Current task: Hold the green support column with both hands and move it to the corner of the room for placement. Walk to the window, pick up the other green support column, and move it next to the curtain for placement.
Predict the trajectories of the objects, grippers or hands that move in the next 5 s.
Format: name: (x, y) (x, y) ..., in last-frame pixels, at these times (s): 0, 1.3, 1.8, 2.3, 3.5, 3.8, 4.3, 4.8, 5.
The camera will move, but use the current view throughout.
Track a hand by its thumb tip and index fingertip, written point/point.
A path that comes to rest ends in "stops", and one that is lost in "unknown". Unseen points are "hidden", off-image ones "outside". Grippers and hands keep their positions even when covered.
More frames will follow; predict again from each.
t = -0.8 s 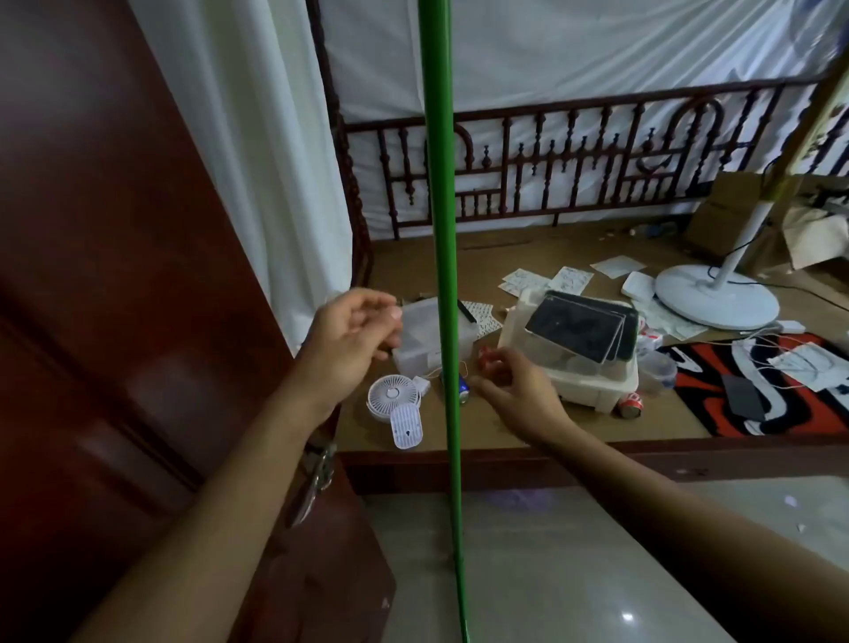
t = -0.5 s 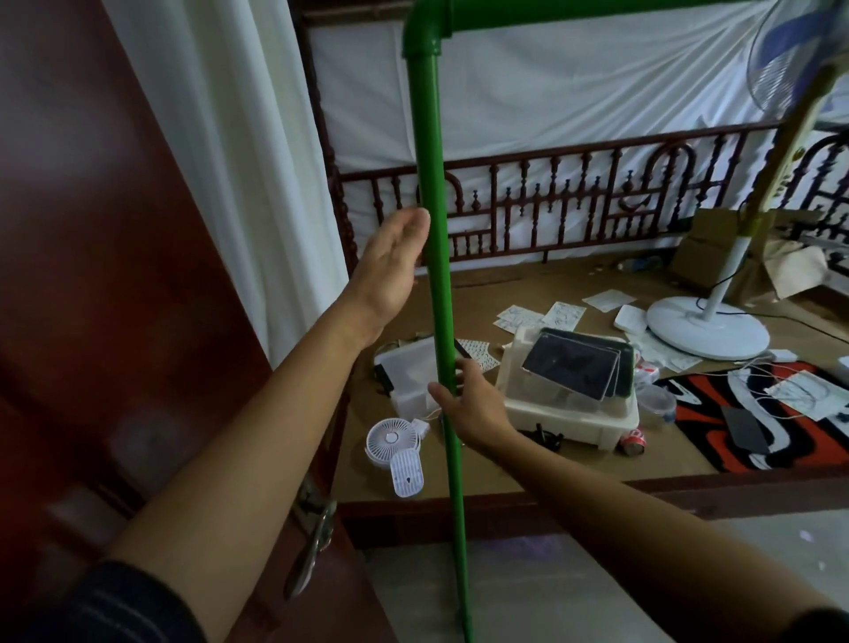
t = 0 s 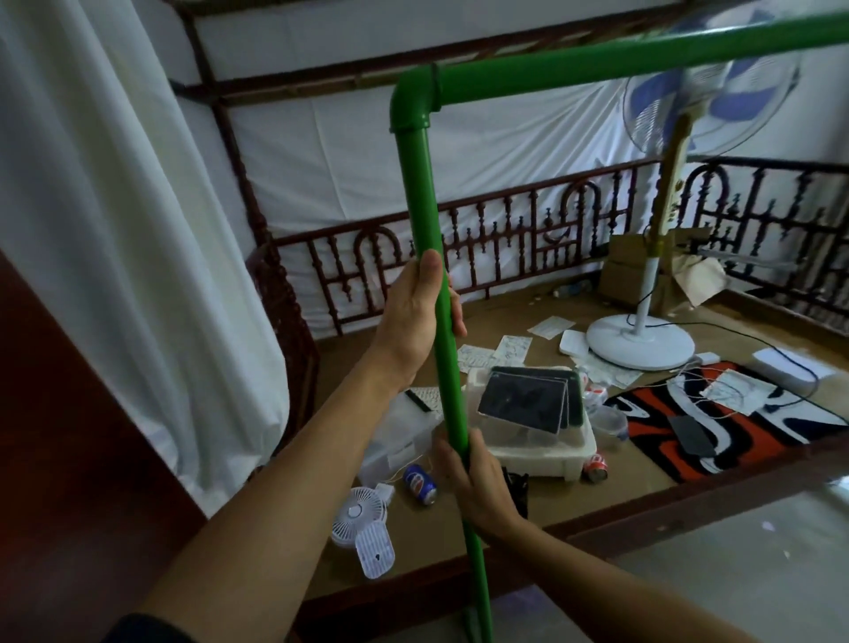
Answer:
green pipe clothes rack: (447, 358) outside outside outside hidden outside stops
left hand: (435, 253)/(454, 289) outside outside unknown
right hand: (438, 445)/(444, 453) outside outside outside unknown

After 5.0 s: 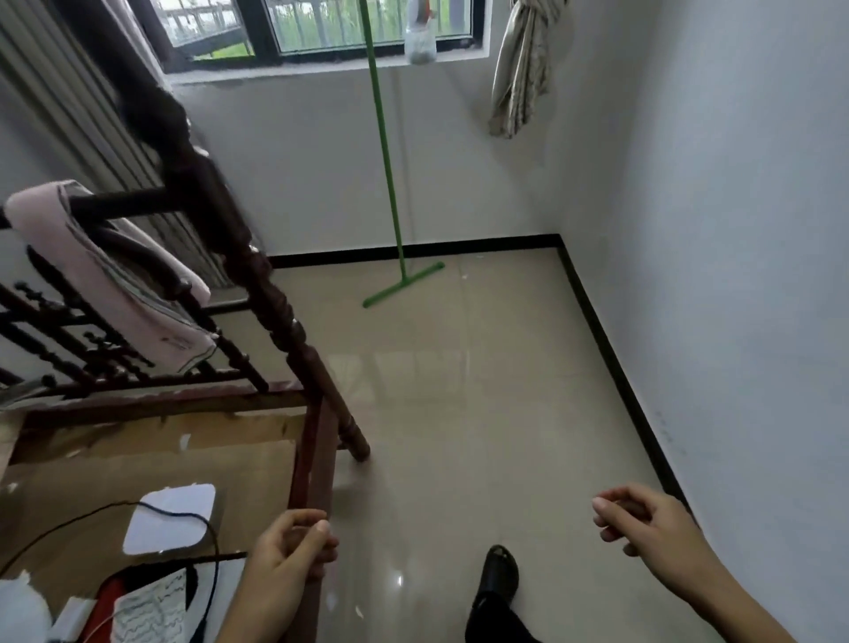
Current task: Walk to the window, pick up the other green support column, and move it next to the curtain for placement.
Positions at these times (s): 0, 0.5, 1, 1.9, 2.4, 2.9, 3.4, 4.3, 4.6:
green pipe clothes rack: (383, 139) (383, 139) (383, 139) (383, 139) (406, 25) outside outside outside outside
left hand: (324, 530)/(331, 525) (360, 303)/(363, 301) (345, 175)/(348, 174) (322, 70)/(324, 69) (345, 17)/(348, 19) outside outside outside outside
right hand: (598, 509)/(597, 515) (493, 269)/(495, 271) (450, 173)/(451, 172) (380, 82)/(385, 75) (372, 71)/(378, 76) (396, 52)/(403, 62) (438, 47)/(443, 57) (537, 54)/(542, 58) (553, 48)/(560, 51)

